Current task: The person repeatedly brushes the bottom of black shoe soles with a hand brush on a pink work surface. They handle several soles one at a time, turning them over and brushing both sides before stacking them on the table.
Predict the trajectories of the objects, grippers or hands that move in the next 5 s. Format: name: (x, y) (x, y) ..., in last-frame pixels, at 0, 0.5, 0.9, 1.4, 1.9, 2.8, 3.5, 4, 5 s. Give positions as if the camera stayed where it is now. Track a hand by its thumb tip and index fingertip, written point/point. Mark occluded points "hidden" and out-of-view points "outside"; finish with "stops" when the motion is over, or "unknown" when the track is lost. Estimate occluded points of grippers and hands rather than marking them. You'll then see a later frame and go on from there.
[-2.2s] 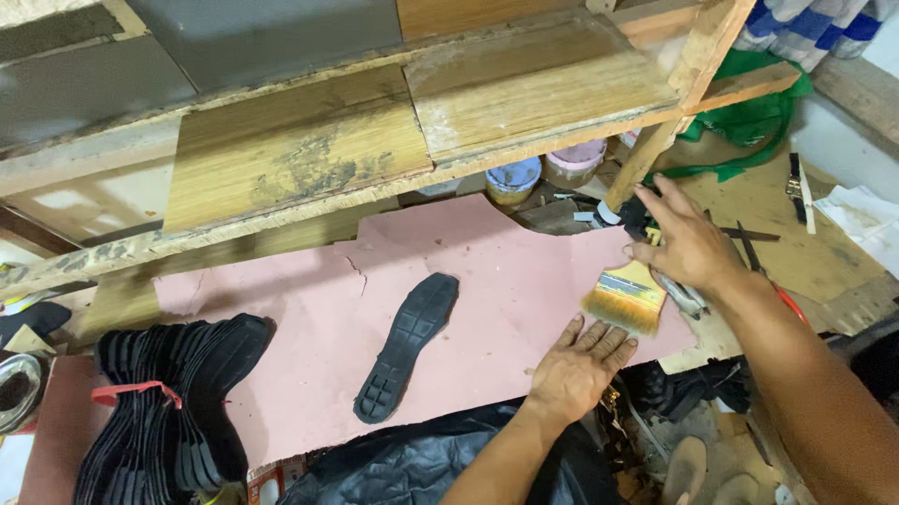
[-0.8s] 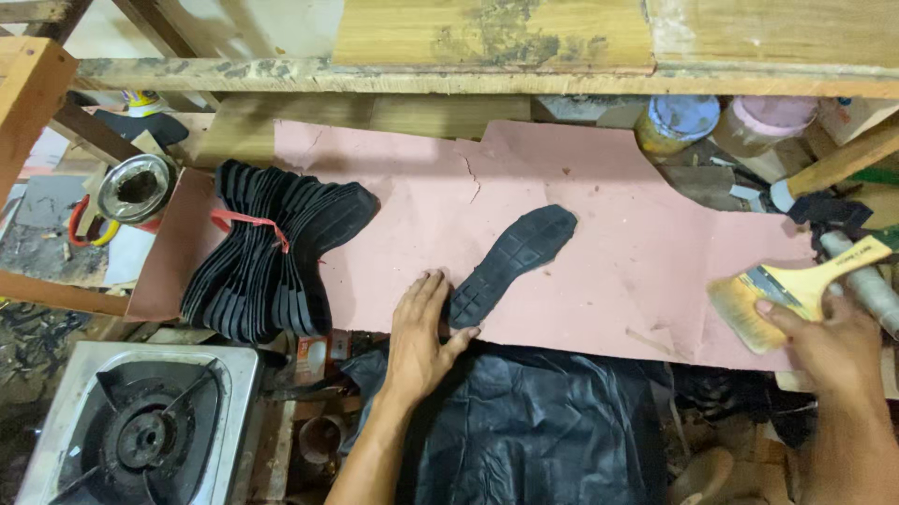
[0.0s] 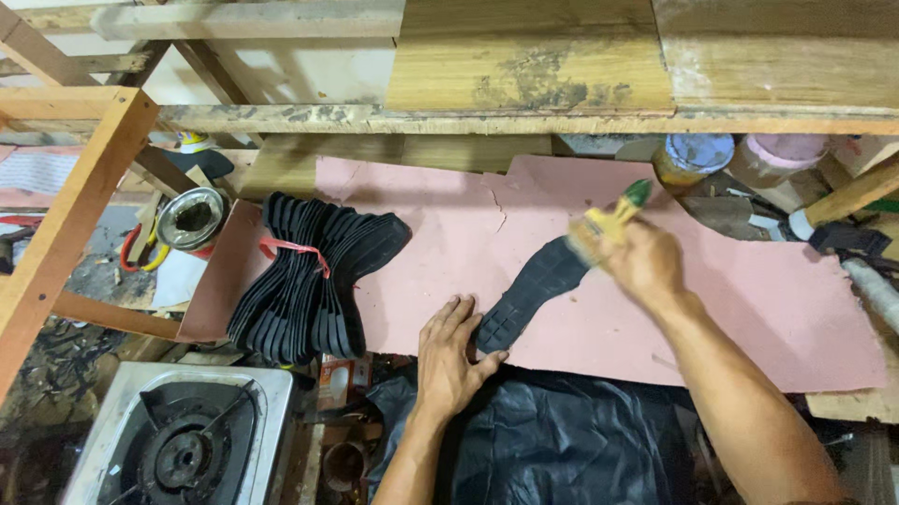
yellow paintbrush with green tip: (607, 226) (571, 272) (528, 312) (545, 298) (523, 344) (557, 267) (523, 348) (577, 286) (519, 347)
black rubber shoe sole: (534, 288) (533, 288) (535, 284) (535, 285) (534, 287) (536, 288) (542, 290) (522, 303) (524, 298)
left hand: (500, 356)/(477, 314) (494, 351)/(474, 310) (481, 351)/(478, 310) (483, 349)/(466, 301) (482, 341)/(465, 299) (505, 351)/(472, 297) (502, 354)/(488, 310) (465, 330)/(475, 317) (430, 319)/(476, 321)
right hand: (590, 237)/(598, 225) (549, 296)/(559, 298) (517, 327)/(526, 324) (519, 332)/(528, 329) (517, 360)/(525, 353) (550, 292)/(574, 303) (528, 349)/(533, 326) (551, 306)/(562, 308) (503, 362)/(504, 343)

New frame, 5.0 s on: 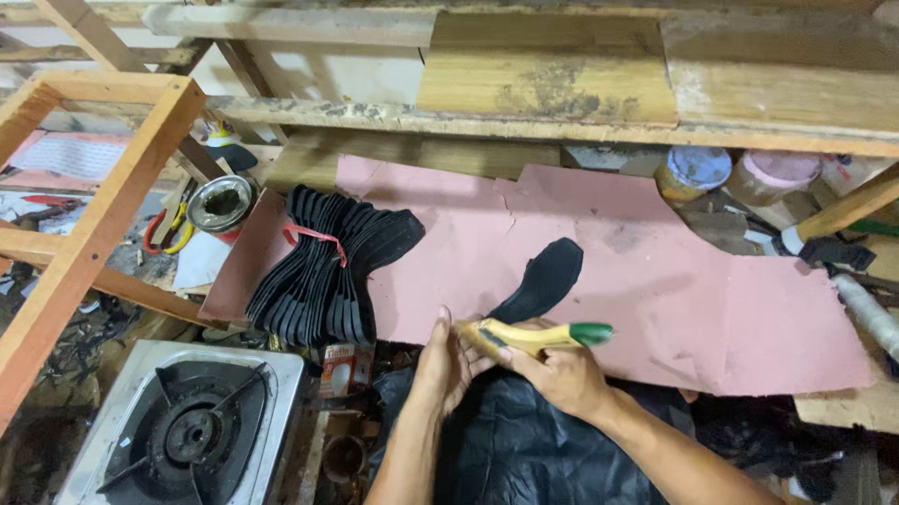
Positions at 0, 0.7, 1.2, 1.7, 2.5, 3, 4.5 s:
yellow paintbrush with green tip: (527, 338) (593, 260) (513, 313) (601, 221) (634, 269) (631, 266) (568, 250)
black rubber shoe sole: (531, 296) (534, 289) (499, 307) (490, 312) (457, 194) stops
left hand: (440, 313)/(483, 318) (497, 355)/(496, 316) (466, 369)/(474, 348) (451, 365)/(450, 334) (441, 221)/(429, 204) (381, 331)/(368, 304) (504, 358)/(479, 322)
right hand: (512, 352)/(512, 335) (580, 270)/(594, 279) (510, 330)/(527, 328) (573, 235)/(587, 233) (605, 274)/(608, 277) (602, 273)/(610, 272) (563, 268)/(562, 266)

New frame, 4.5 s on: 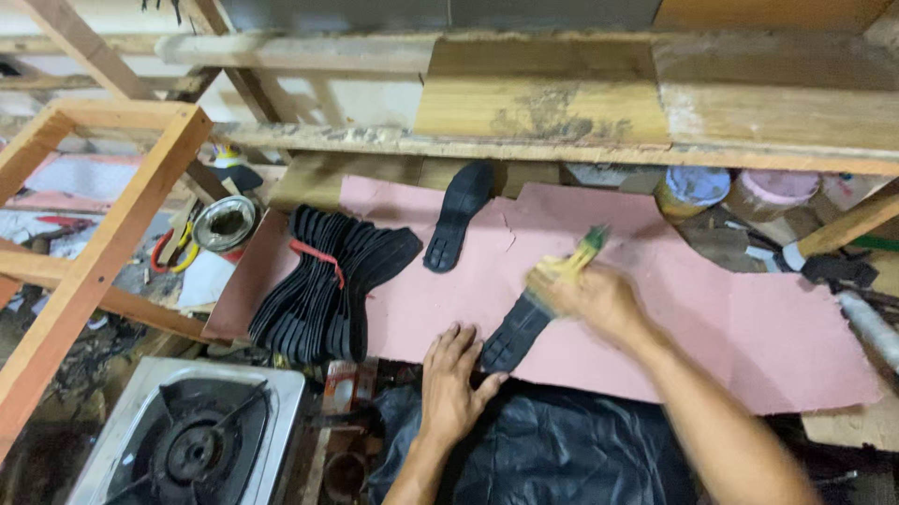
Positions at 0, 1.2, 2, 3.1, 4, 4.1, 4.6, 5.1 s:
yellow paintbrush with green tip: (566, 269) (542, 349) (528, 349) (702, 243) (530, 348) (549, 328) (579, 280) (598, 288)
black rubber shoe sole: (528, 317) (544, 297) (544, 297) (548, 309) (553, 302) (557, 297) (554, 302) (524, 319)
left hand: (503, 378)/(478, 341) (497, 358)/(490, 325) (495, 357)/(477, 313) (491, 329)/(487, 327) (469, 340)/(483, 330) (467, 339)/(482, 331) (538, 358)/(527, 333) (487, 343)/(501, 337)
right hand: (561, 287)/(561, 285) (534, 351)/(539, 339) (532, 353)/(541, 348) (673, 250)/(683, 250) (529, 352)/(525, 335) (528, 363)/(529, 347) (574, 295)/(591, 301) (579, 302)/(590, 299)

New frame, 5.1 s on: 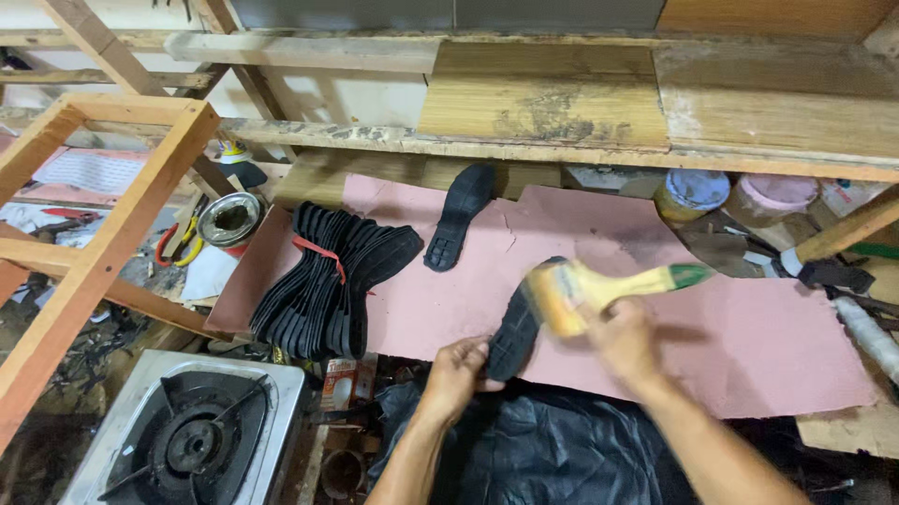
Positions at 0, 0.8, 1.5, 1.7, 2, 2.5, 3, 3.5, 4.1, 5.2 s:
yellow paintbrush with green tip: (597, 292) (646, 274) (645, 277) (645, 275) (648, 272) (646, 269) (551, 285) (663, 318) (571, 273) (512, 334)
black rubber shoe sole: (523, 321) (489, 251) (450, 219) stops
black rubber shoe sole: hidden hidden hidden hidden hidden hidden (368, 291) (541, 255) (526, 311) (531, 297)
left hand: (485, 344)/(500, 338) (452, 279)/(462, 254) (448, 267)/(431, 242) (448, 266)/(435, 243) (455, 262)/(438, 240) (357, 355)/(355, 315) (351, 330)/(342, 312) (485, 332)/(484, 317) (490, 367)/(471, 328) (475, 356)/(456, 304)
right hand: (577, 305)/(589, 302) (618, 273)/(626, 291) (620, 277)/(628, 299) (620, 277)/(624, 303) (621, 275)/(626, 285) (618, 273)/(622, 280) (552, 303)/(557, 301) (634, 332)/(645, 340) (563, 290)/(567, 282) (503, 342)/(501, 324)

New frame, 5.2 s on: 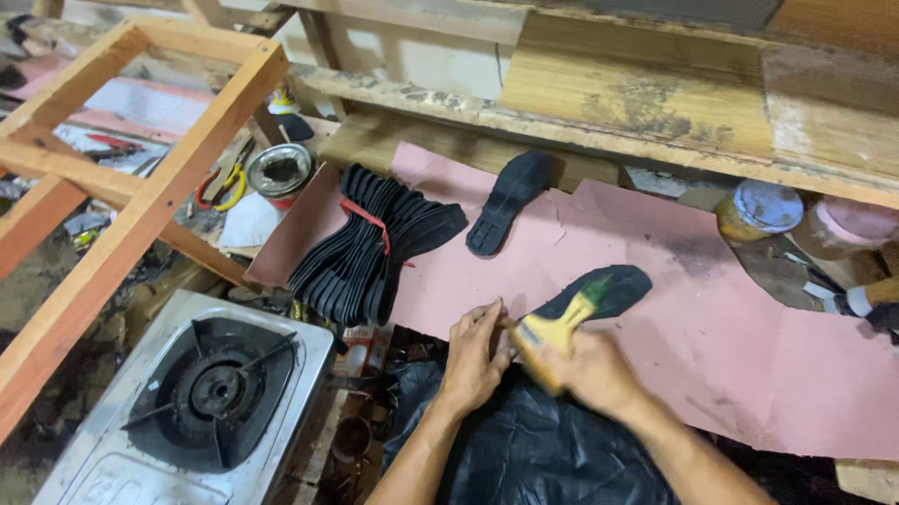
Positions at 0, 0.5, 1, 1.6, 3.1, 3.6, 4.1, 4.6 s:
yellow paintbrush with green tip: (552, 337) (565, 346) (580, 315) (558, 347) (534, 372) (636, 259) (536, 320) (625, 226)
black rubber shoe sole: (577, 302) (579, 306) (585, 305) (591, 308) (553, 304) (565, 302) (541, 311) (541, 314)
left hand: (509, 352)/(498, 298) (512, 351)/(500, 296) (528, 360)/(506, 296) (532, 362)/(522, 311) (487, 309)/(498, 323) (525, 352)/(515, 317) (488, 341)/(506, 338) (496, 343)/(505, 336)
right hand: (542, 344)/(540, 324) (559, 348)/(572, 357) (563, 330)/(577, 339) (568, 351)/(579, 347) (523, 390)/(520, 371) (614, 280)/(628, 291) (527, 337)/(530, 337) (609, 240)/(611, 243)

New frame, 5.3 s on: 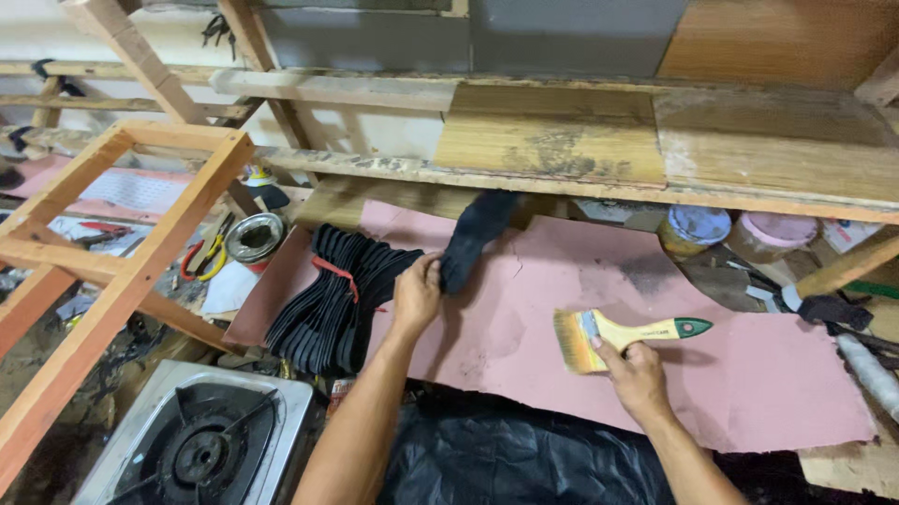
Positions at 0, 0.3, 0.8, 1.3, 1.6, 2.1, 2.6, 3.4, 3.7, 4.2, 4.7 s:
yellow paintbrush with green tip: (615, 337) (613, 340) (621, 337) (615, 333) (509, 325) (626, 373) (546, 346) (592, 331) (580, 335) (553, 340) (540, 362)
black rubber shoe sole: hidden hidden hidden hidden (390, 289) (430, 351) (542, 335) (551, 335) (551, 332) stops
left hand: (439, 267)/(440, 260) (466, 291)/(443, 266) (454, 300)/(436, 272) (375, 355)/(364, 336) (380, 363)/(372, 333) (393, 362)/(397, 345) (496, 393)/(485, 355) (500, 390)/(489, 334) (496, 386)/(484, 329) (496, 386)/(483, 327) (507, 391)/(491, 337)
right hand: (596, 343)/(602, 357) (594, 346)/(601, 362) (596, 342)/(599, 349) (591, 337)/(598, 347) (509, 339)/(513, 324) (607, 396)/(608, 380) (545, 350)/(555, 352) (568, 342)/(581, 351) (548, 368)/(566, 381) (534, 365)/(539, 360) (532, 373)/(557, 381)

